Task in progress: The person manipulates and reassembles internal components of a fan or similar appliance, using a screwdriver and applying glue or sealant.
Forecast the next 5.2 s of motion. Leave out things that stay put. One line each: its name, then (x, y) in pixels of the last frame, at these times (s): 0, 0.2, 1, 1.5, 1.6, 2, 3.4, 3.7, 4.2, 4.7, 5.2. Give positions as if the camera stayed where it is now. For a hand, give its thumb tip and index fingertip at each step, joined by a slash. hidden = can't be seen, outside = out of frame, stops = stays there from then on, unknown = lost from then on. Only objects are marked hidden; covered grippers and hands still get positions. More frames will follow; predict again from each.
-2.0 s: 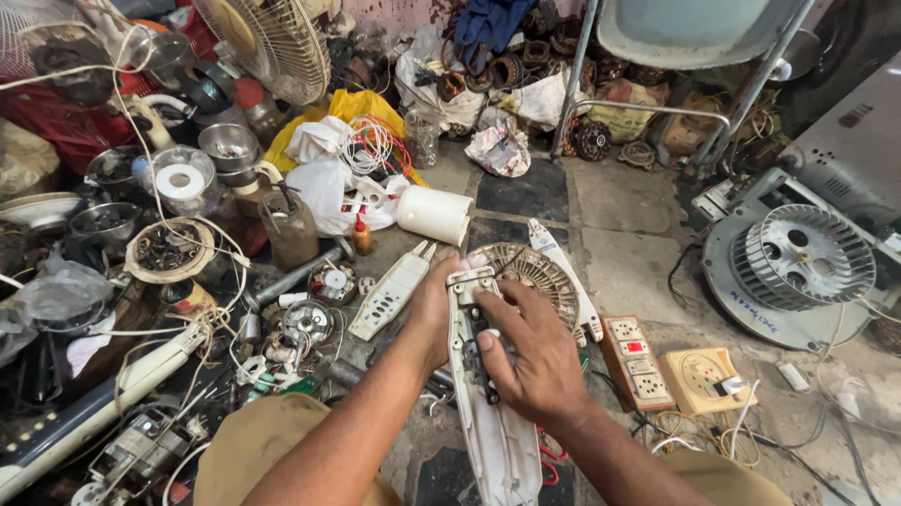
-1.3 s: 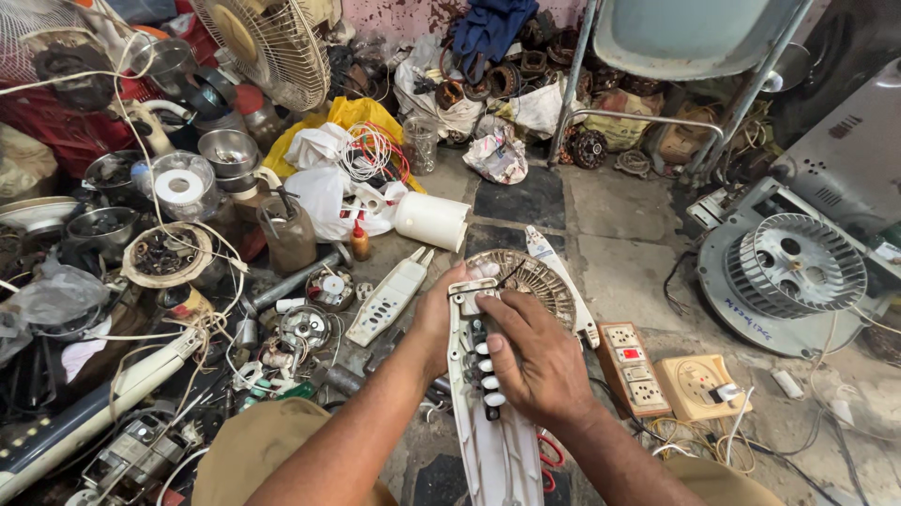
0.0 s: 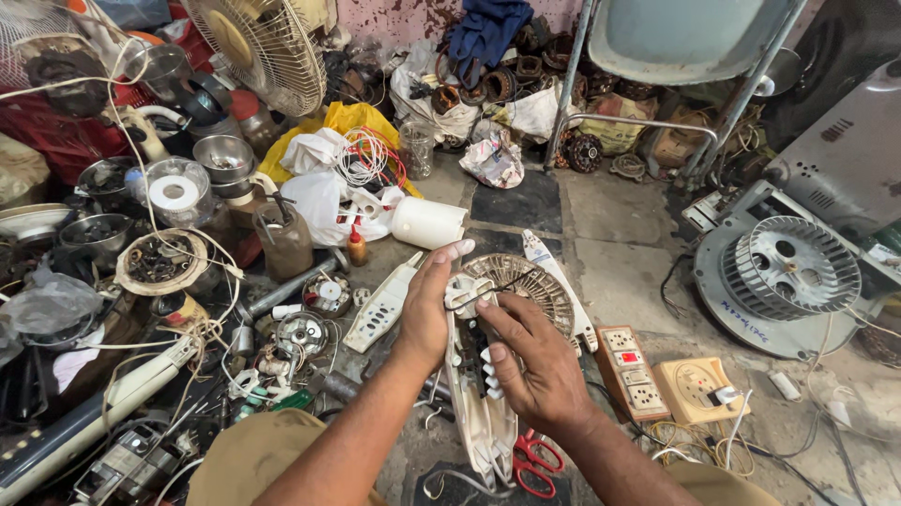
white plastic fan switch housing with push buttons and attached wires: (479, 368) (477, 362) (449, 326) (462, 311) (476, 296) (604, 253) (556, 277) (551, 273) (542, 278) stops
left hand: (438, 257)/(471, 248) (437, 254)/(464, 241) (375, 225)/(403, 218) (390, 238)/(404, 231) (374, 222)/(384, 223) (339, 220)/(351, 228) (497, 322)/(488, 325) (501, 325)/(476, 318) (475, 293)/(475, 270) (485, 279)/(463, 288) (432, 276)/(438, 259)
right hand: (496, 348)/(485, 308) (498, 341)/(495, 308) (488, 354)/(482, 311) (472, 377)/(510, 300) (480, 352)/(523, 277) (583, 298)/(639, 239) (561, 338)/(603, 267) (559, 335)/(597, 268) (558, 339)/(596, 263) (554, 341)/(592, 264) (547, 345)/(586, 259)

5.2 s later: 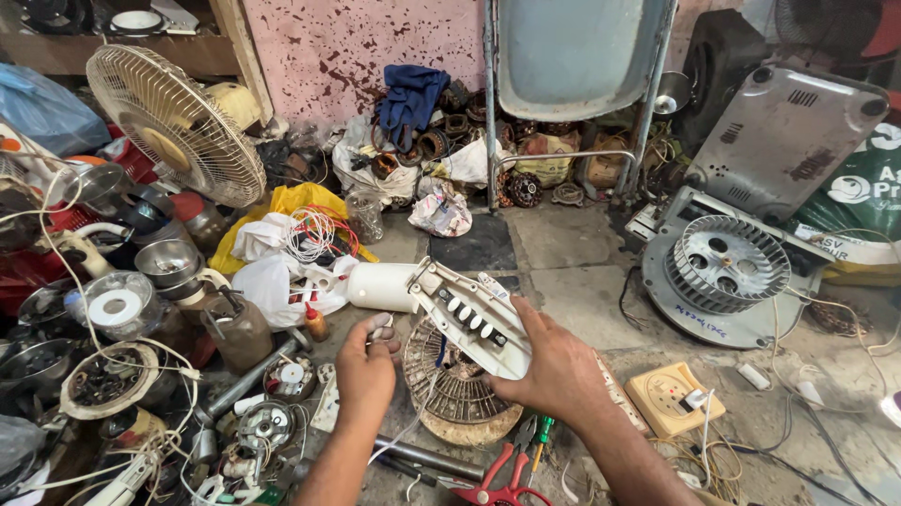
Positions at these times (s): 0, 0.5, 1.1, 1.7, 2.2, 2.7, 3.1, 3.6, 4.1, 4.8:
white plastic fan switch housing with push buttons and attached wires: (473, 319) (465, 346) (483, 312) (502, 305) (464, 310) (463, 316) (399, 337) (377, 322) (379, 309) (416, 306)
left hand: (384, 334)/(388, 316) (384, 321)/(401, 311) (301, 302)/(317, 306) (257, 282)/(287, 287) (296, 298)/(303, 287) (449, 334)/(467, 355) (342, 321)/(376, 300) (308, 324)/(361, 312) (320, 310)/(371, 324) (418, 313)/(417, 320)
right hand: (495, 383)/(517, 293) (470, 410)/(490, 321) (502, 380)/(530, 306) (520, 359)/(542, 290) (482, 361)/(507, 292) (472, 376)/(505, 301) (559, 300)/(546, 288) (457, 376)/(452, 345) (489, 345)/(490, 340) (471, 366)/(498, 285)

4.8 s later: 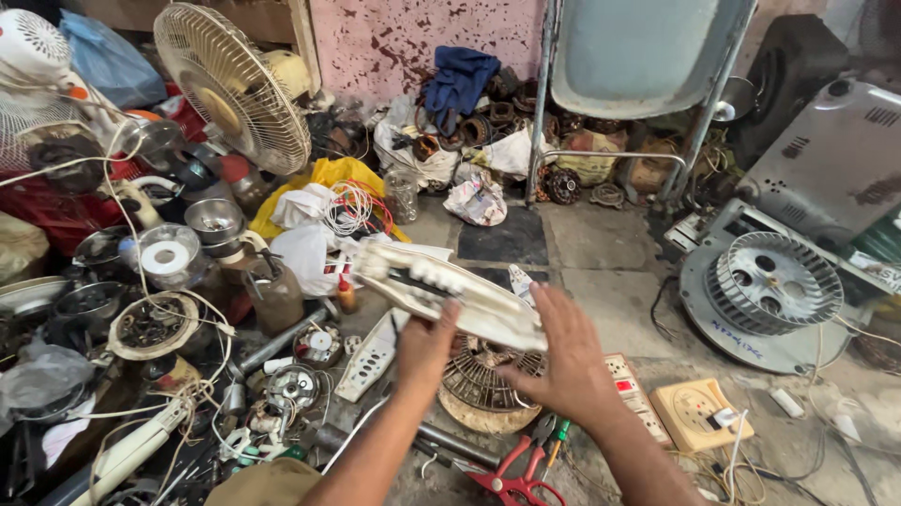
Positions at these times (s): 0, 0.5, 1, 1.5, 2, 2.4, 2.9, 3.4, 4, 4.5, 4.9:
white plastic fan switch housing with push buttons and attached wires: (450, 297) (527, 344) (544, 362) (551, 369) (553, 372) (555, 378) (455, 309) (477, 328) (479, 334) stops
left hand: (453, 304)/(449, 311) (546, 388)/(501, 323) (527, 397)/(508, 321) (541, 391)/(519, 325) (546, 392)/(531, 328) (535, 399)/(523, 325) (462, 320)/(414, 273) (466, 338)/(449, 285) (463, 350)/(449, 291) stops
right hand: (504, 363)/(541, 284) (506, 369)/(518, 323) (506, 351)/(504, 318) (546, 333)/(522, 310) (555, 332)/(521, 314) (501, 393)/(488, 352) (568, 337)/(595, 309) (526, 394)/(541, 360) (525, 394)/(540, 354) (520, 398)/(537, 360) (517, 401)/(534, 362)

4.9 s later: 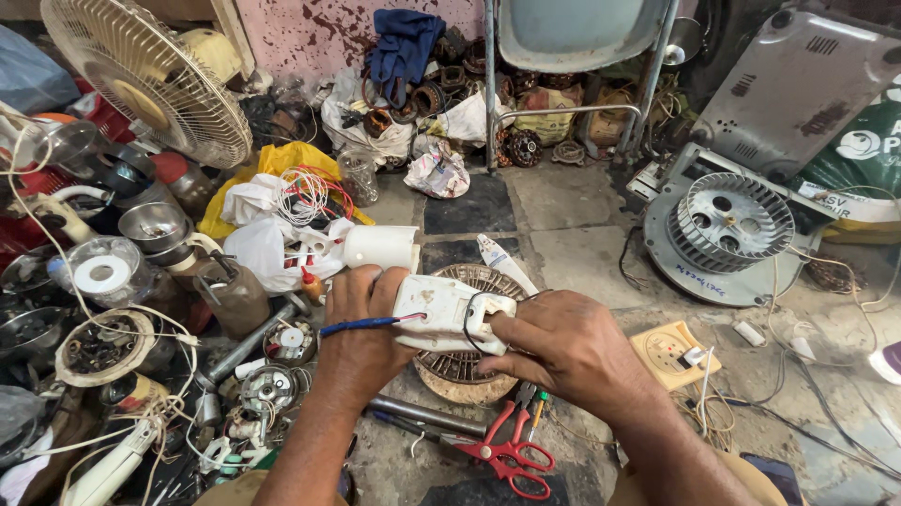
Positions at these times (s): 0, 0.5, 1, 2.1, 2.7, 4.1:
white plastic fan switch housing with push buttons and attached wires: (436, 312) (435, 315) (435, 319) (421, 299) (426, 305) (432, 309)
left hand: (426, 328)/(404, 270) (421, 329)/(402, 269) (420, 335)/(403, 271) (422, 320)/(384, 258) (422, 321)/(392, 261) (426, 330)/(400, 269)

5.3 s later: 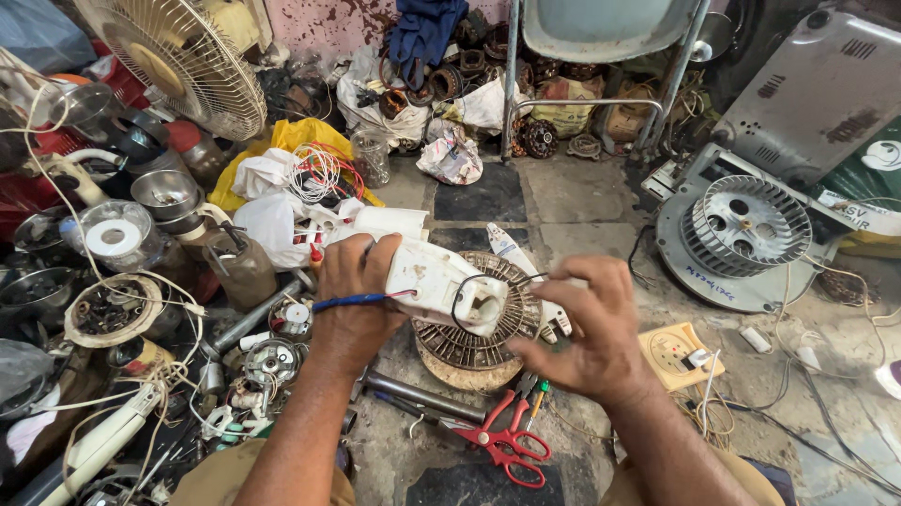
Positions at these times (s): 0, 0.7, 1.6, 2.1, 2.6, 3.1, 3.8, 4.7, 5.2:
white plastic fan switch housing with push buttons and attached wires: (431, 281) (439, 309) (440, 311) (439, 312) (437, 308) (436, 300) (433, 295) (395, 265) (383, 263)
left hand: (415, 304)/(394, 237) (417, 315)/(416, 262) (421, 323)/(420, 263) (422, 324)/(418, 262) (418, 320)/(415, 259) (418, 309)/(405, 249) (426, 310)/(405, 246) (419, 289)/(365, 229) (433, 294)/(413, 262)
right hand: (519, 330)/(544, 295) (484, 379)/(490, 324) (466, 369)/(484, 331) (468, 369)/(487, 334) (465, 365)/(480, 328) (465, 359)/(513, 305) (465, 356)/(490, 326) (477, 343)/(501, 340) (499, 297)/(513, 305)

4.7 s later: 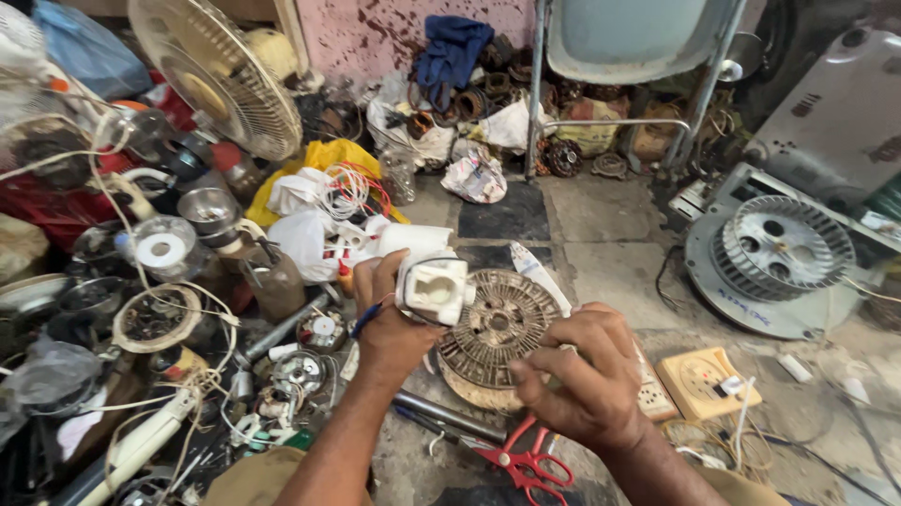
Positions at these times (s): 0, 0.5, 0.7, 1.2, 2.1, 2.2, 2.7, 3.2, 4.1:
white plastic fan switch housing with push buttons and attached wires: (429, 285) (419, 283) (416, 281) (449, 286) (473, 294) (470, 295) (465, 300) stops
left hand: (452, 309)/(403, 250) (465, 314)/(446, 283) (464, 312)/(428, 274) (458, 306)/(452, 276) (379, 281)/(384, 266) (370, 270)/(378, 271) (340, 264)/(340, 247) (328, 257)/(336, 247) (379, 267)/(372, 256)
right hand: (508, 362)/(532, 360) (530, 319)/(543, 327) (525, 316)/(539, 324) (491, 354)/(531, 264) (487, 371)/(525, 291) stops

